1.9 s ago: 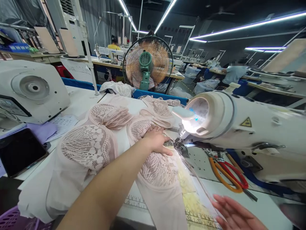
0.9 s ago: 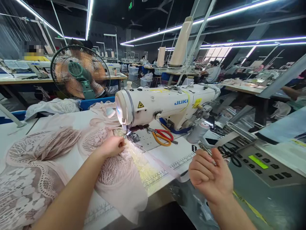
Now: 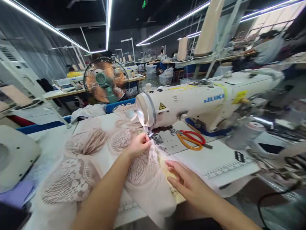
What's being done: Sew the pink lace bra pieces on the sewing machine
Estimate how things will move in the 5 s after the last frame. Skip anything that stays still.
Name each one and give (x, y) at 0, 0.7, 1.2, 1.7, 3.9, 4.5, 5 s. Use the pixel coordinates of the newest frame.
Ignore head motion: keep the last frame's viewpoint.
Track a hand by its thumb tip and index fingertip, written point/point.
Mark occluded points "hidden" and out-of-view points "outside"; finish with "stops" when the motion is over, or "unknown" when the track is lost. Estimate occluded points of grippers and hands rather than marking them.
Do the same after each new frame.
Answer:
pink lace bra piece: (141, 166) (141, 164) (144, 165) (144, 164) (141, 149) (142, 145) (140, 140)
left hand: (151, 144)/(146, 143) (145, 146)/(148, 147) (154, 154)/(150, 150) (156, 158)/(151, 149) (152, 170)/(142, 147) (146, 164)/(141, 143) (141, 154)/(136, 135)
right hand: (168, 178)/(162, 165) (158, 164)/(167, 172) (160, 162)/(163, 171) (161, 161)/(167, 171) (163, 161)/(158, 155) (162, 162)/(156, 150) (164, 162)/(154, 147)

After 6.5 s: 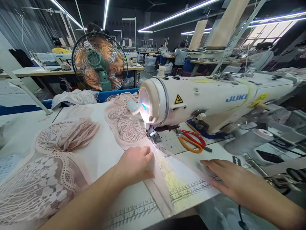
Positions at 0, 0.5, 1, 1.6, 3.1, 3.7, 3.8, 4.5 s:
pink lace bra piece: (133, 133) (132, 133) (131, 133) (133, 134) (126, 125) (125, 123) stops
left hand: (152, 176)/(150, 158) (140, 166)/(141, 153) (151, 185)/(149, 157) (169, 212)/(172, 185) (157, 181)/(159, 163) (149, 165)/(153, 155) (149, 163)/(153, 153) (148, 157)/(150, 151)
right hand: (211, 176)/(201, 163) (166, 193)/(164, 188) (173, 176)/(176, 184) (176, 174)/(162, 169) (169, 170)/(160, 165) (162, 161)/(154, 151) (162, 161)/(154, 149) (163, 164)/(153, 154)

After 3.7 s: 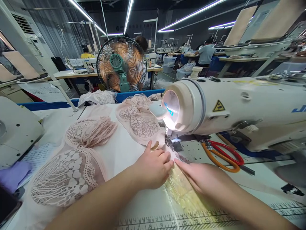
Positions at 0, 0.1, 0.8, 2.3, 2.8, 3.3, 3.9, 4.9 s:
pink lace bra piece: (142, 125) (142, 124) (142, 124) (139, 117) (138, 115) (139, 115) (138, 116) (138, 124)
pink elastic strip: (234, 181) (234, 181) (234, 181) (200, 172) (221, 168) (222, 168) (211, 164) (196, 166)
left hand: (169, 174)/(173, 163) (168, 172)/(172, 161) (167, 166)/(169, 159) (161, 151)/(161, 140) (161, 151)/(161, 141) (160, 151)/(160, 140) (159, 150)/(159, 140) (150, 137)/(154, 138)
right hand: (184, 173)/(173, 159) (183, 172)/(173, 157) (185, 176)/(172, 162) (211, 176)/(201, 172) (288, 185)/(280, 188) (295, 184)/(278, 179) (258, 175)/(246, 174) (181, 202)/(180, 208)

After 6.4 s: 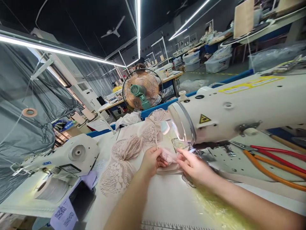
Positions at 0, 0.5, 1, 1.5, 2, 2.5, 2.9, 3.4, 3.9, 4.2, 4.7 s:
pink lace bra piece: (160, 147) (166, 150) (165, 150) (158, 148) (159, 149) (165, 148) (165, 148) (163, 148) (168, 150) stops
left hand: (165, 148)/(164, 153) (165, 147)/(165, 150) (163, 146)/(162, 149) (153, 146)/(148, 153) (151, 146)/(149, 147) (169, 161)/(158, 168) (176, 172)/(166, 177) (176, 169)/(180, 163) (167, 175)/(175, 171) (168, 176)/(175, 175) (167, 175)/(174, 174)
right hand: (177, 158)/(173, 152) (178, 157)/(178, 164) (178, 158)/(176, 162) (183, 168)/(174, 170) (185, 168)/(172, 166) (185, 157)/(181, 163) (184, 157)/(179, 161) (183, 166)/(178, 165) (194, 180)/(187, 165) stops

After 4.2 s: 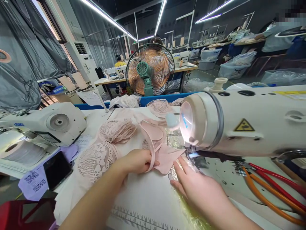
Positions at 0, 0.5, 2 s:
pink lace bra piece: (161, 146) (159, 145) (162, 108)
left hand: (153, 168)/(160, 169) (152, 168)/(159, 168) (167, 126)/(165, 116)

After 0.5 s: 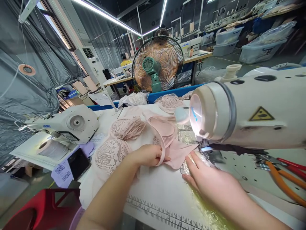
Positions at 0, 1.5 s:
pink lace bra piece: (170, 141) (171, 102)
left hand: (163, 162)/(171, 163) (177, 120)/(174, 110)

